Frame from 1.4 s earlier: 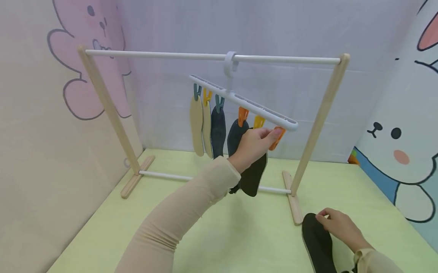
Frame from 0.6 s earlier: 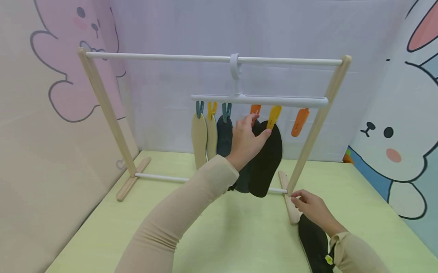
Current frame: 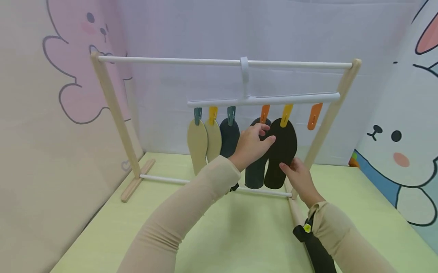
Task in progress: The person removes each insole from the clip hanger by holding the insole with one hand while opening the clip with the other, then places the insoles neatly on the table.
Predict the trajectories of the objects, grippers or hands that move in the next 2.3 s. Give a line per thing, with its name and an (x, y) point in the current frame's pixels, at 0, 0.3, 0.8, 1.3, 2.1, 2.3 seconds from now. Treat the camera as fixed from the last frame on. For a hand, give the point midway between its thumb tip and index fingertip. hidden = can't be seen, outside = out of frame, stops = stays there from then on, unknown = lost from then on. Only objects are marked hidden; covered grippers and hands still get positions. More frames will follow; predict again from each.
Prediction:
white clip hanger: (255, 101) (252, 103) (241, 104) (247, 104) (240, 104) hidden
black insole: (281, 153) (276, 162) (267, 173) (267, 177) (265, 174) hidden
left hand: (271, 133) (269, 131) (271, 124) (274, 124) (272, 119) unknown
right hand: (281, 162) (277, 175) (268, 186) (268, 191) (270, 176) unknown

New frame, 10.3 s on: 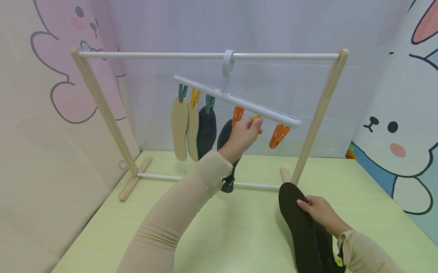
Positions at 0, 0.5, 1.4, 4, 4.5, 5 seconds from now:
black insole: (300, 226) (305, 229) (318, 230) hidden (325, 244) (325, 244)
right hand: (298, 204) (302, 205) (315, 208) unknown

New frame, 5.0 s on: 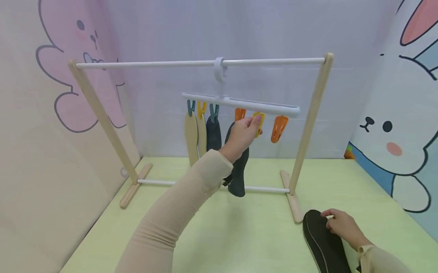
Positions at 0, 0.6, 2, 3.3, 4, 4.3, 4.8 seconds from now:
white clip hanger: (230, 102) (241, 100) (241, 100) (245, 104) (250, 104) (245, 103) (245, 104)
dark navy insole: (238, 165) (246, 159) (251, 161) (251, 173) stops
left hand: (261, 122) (257, 123) (251, 124) (254, 123) (260, 114) stops
right hand: (325, 218) (300, 215) (267, 183) (251, 160) (252, 161) stops

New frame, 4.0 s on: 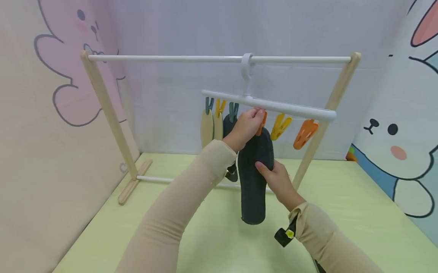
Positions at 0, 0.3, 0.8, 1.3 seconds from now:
white clip hanger: (255, 103) (251, 102) (250, 103) (246, 103)

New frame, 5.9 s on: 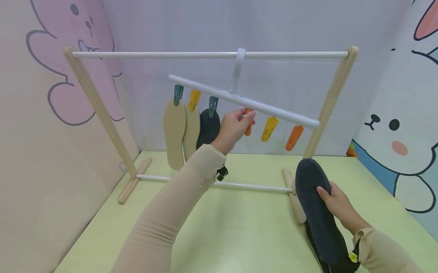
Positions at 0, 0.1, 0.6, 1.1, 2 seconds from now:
dark navy insole: (319, 210) (319, 212) (323, 218) (328, 224) (340, 232)
right hand: (319, 185) (319, 186) (319, 198) (326, 208) (338, 220)

